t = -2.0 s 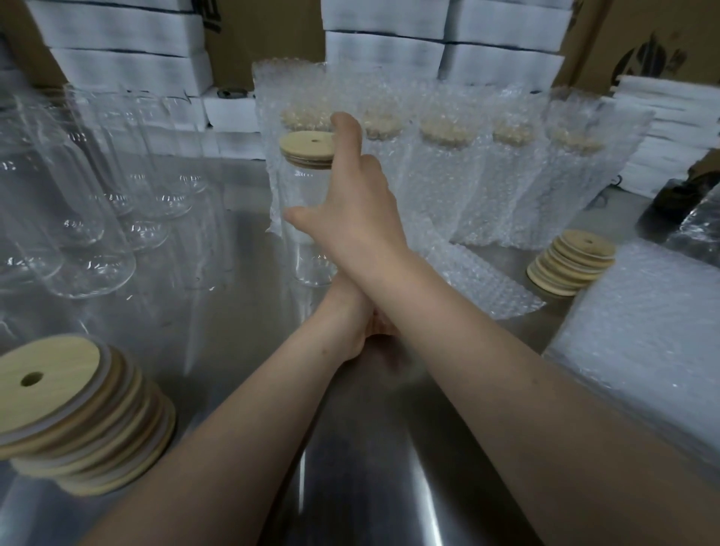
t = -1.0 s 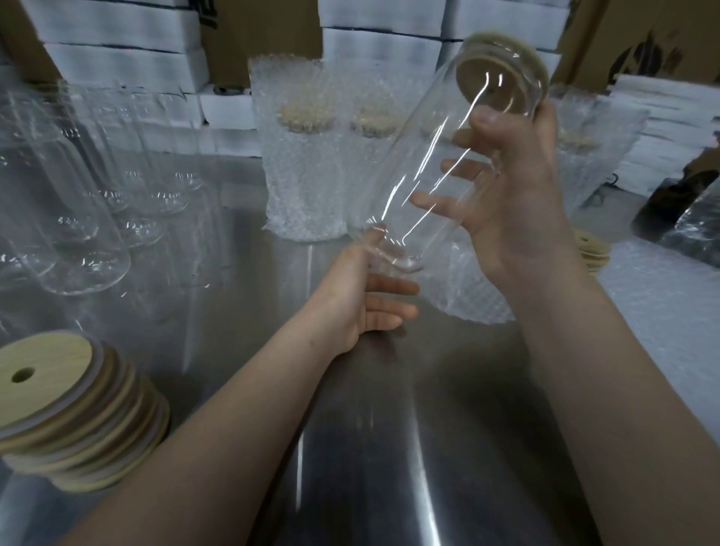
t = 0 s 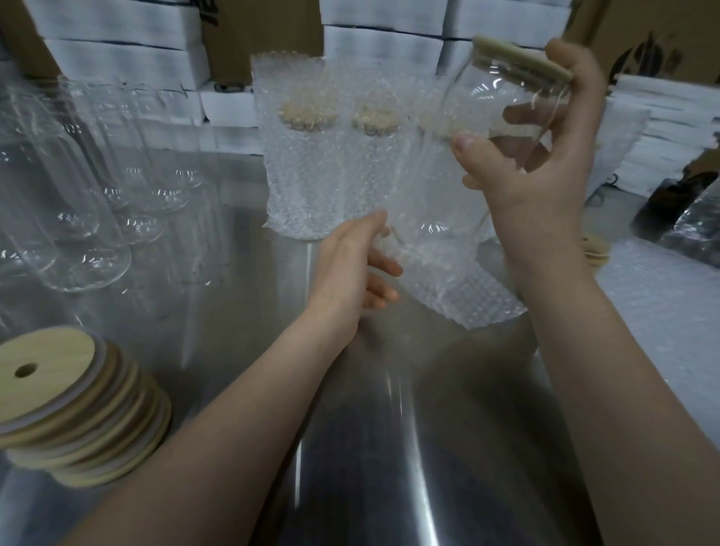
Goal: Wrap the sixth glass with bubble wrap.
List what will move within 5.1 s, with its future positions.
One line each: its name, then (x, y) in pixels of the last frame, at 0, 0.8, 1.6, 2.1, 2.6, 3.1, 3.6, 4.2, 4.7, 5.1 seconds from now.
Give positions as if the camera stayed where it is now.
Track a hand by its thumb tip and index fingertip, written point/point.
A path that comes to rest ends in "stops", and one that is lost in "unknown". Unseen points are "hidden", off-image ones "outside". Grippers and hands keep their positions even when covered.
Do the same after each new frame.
clear glass with wooden lid: (472, 144) (460, 172) (419, 186) (457, 169) (444, 176) (411, 201) (394, 217) (371, 217) (367, 206) (384, 222)
bubble wrap pouch: (452, 276) (404, 226) (393, 219) (405, 217) (404, 223) (398, 232) (390, 241) (371, 204) (369, 198) (384, 207)
left hand: (382, 206)/(392, 231) (423, 257)/(375, 173) (436, 228)/(351, 141) (431, 260)/(373, 181) (438, 259)/(378, 187) (440, 246)/(396, 197) (432, 246)/(392, 197) (386, 233)/(349, 191) (390, 213)/(372, 197) (398, 234)/(378, 208)
right hand: (457, 131)/(535, 58) (465, 127)/(540, 127) (399, 184)/(478, 137) (443, 155)/(528, 116) (415, 174)/(504, 115) (393, 193)/(445, 140) (402, 188)/(421, 148) (450, 235)/(440, 184) (407, 287)/(399, 267) (420, 239)/(400, 224)

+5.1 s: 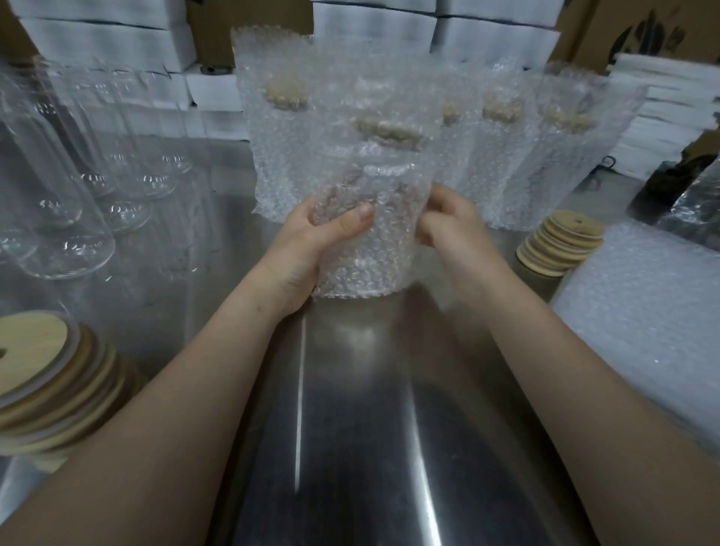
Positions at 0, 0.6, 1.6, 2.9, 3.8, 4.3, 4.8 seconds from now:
clear glass with wooden lid: (372, 205) (373, 213) (374, 212) (373, 212) (391, 206) (391, 185) (334, 163)
bubble wrap pouch: (372, 189) (373, 196) (374, 190) (373, 206) (389, 209) (382, 189) (334, 159)
left hand: (384, 214)/(367, 191) (382, 185)/(363, 152) (337, 122)/(322, 117) (320, 154)/(333, 149) (393, 215)/(382, 176) (409, 261)/(347, 164) (352, 202)/(300, 163)
right hand: (410, 222)/(390, 207) (432, 149)/(419, 141) (430, 145)/(444, 132) (436, 173)/(425, 152) (360, 183)/(416, 140) (351, 141)/(432, 130) (273, 123)/(367, 104)

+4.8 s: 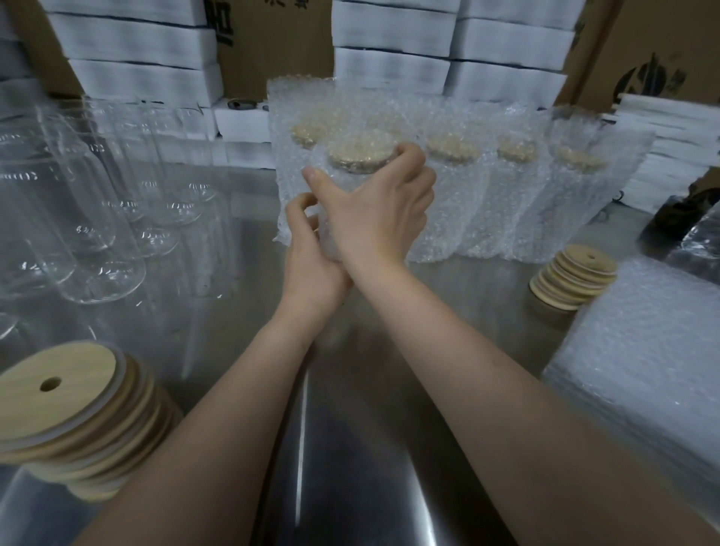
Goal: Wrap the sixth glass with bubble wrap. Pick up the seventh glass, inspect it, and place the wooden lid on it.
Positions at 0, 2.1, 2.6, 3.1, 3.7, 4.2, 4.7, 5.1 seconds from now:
clear glass: hidden hidden hidden (373, 231) (434, 246) (421, 253) (418, 253) (430, 243)
left hand: (374, 237)/(324, 198) (302, 262)/(313, 238) (300, 261)/(311, 237) (325, 249)/(331, 247) (443, 223)/(416, 218) (466, 236)/(407, 230) (406, 208)/(439, 245) (413, 197)/(442, 199)

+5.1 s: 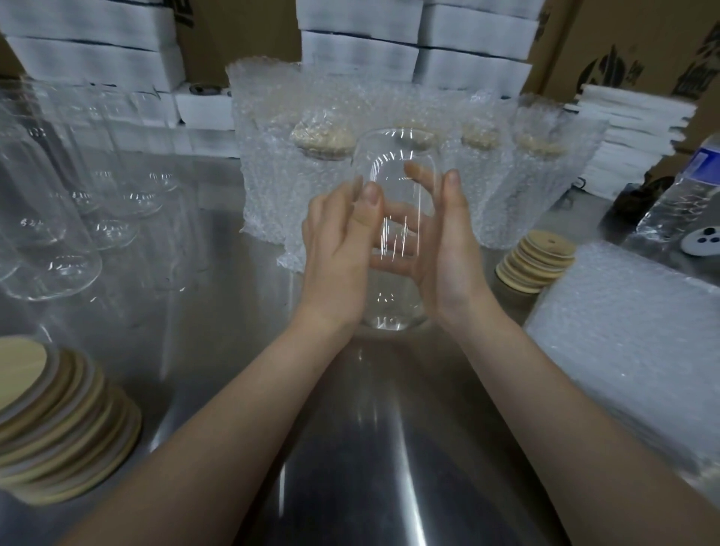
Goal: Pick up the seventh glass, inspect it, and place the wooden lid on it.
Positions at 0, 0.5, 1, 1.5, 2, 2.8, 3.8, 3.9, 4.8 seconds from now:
left hand: (372, 182)/(403, 184) (409, 199)/(358, 169) (381, 191)/(371, 184) (339, 178)/(382, 173) (353, 176)/(357, 148) (355, 189)/(372, 181) (420, 212)/(355, 163) (409, 210)/(358, 167) (320, 190)/(361, 187)
right hand: (444, 172)/(397, 169) (405, 189)/(385, 190) (437, 179)/(383, 207) (422, 181)/(363, 195) (440, 167)/(378, 178) (420, 189)/(393, 211) (438, 182)/(382, 189) (440, 178)/(381, 196) (400, 162)/(390, 165)

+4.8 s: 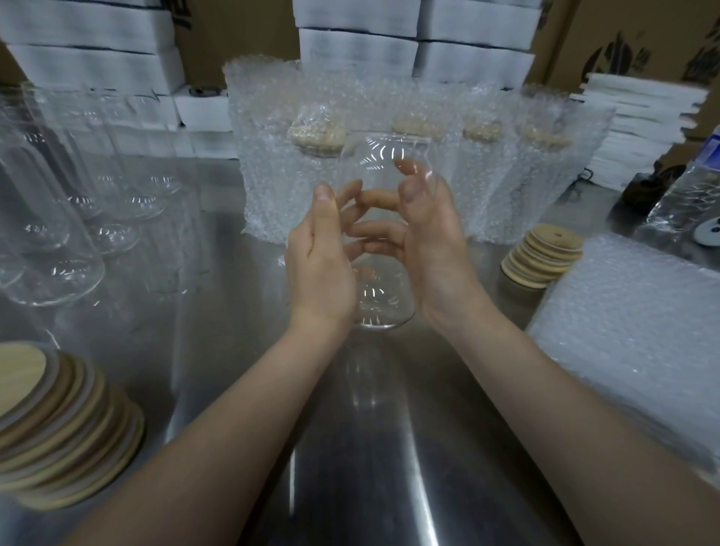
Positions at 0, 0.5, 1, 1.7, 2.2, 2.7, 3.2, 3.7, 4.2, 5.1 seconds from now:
clear glass: (384, 230) (399, 224) (418, 237) (396, 217) (399, 229) (405, 230) (387, 198) (398, 217) (331, 190) (296, 208)
left hand: (318, 188)/(360, 184) (429, 220)/(372, 173) (461, 269)/(393, 182) (402, 264)/(366, 165) (381, 271)/(381, 178) (397, 263)/(378, 177) (424, 238)/(342, 149) (398, 261)/(373, 165) (388, 194)/(299, 162) (250, 180)/(315, 210)
right hand: (397, 157)/(389, 161) (410, 169)/(406, 159) (423, 178)/(416, 154) (416, 174)/(419, 165) (423, 174)/(418, 192) (444, 171)/(436, 186) (446, 158)/(405, 145) (423, 169)/(431, 177) (405, 167)/(389, 150) (369, 205)/(346, 176)

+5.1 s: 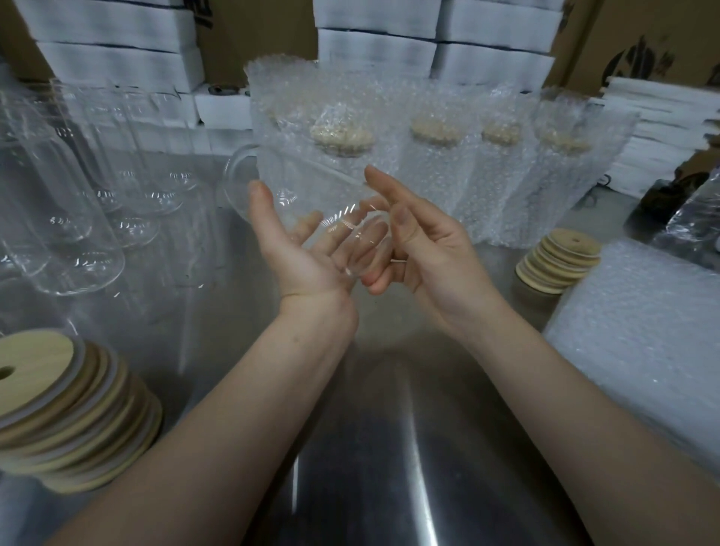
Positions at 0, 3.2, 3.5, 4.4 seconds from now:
clear glass: (315, 206) (416, 200) (411, 211) (415, 230)
left hand: (271, 177)/(332, 208) (386, 224)/(380, 173) (438, 263)/(385, 181) (440, 279)/(381, 204)
right hand: (388, 205)/(367, 175) (398, 206)/(440, 156) (413, 199)/(429, 172) (538, 255)/(553, 244)

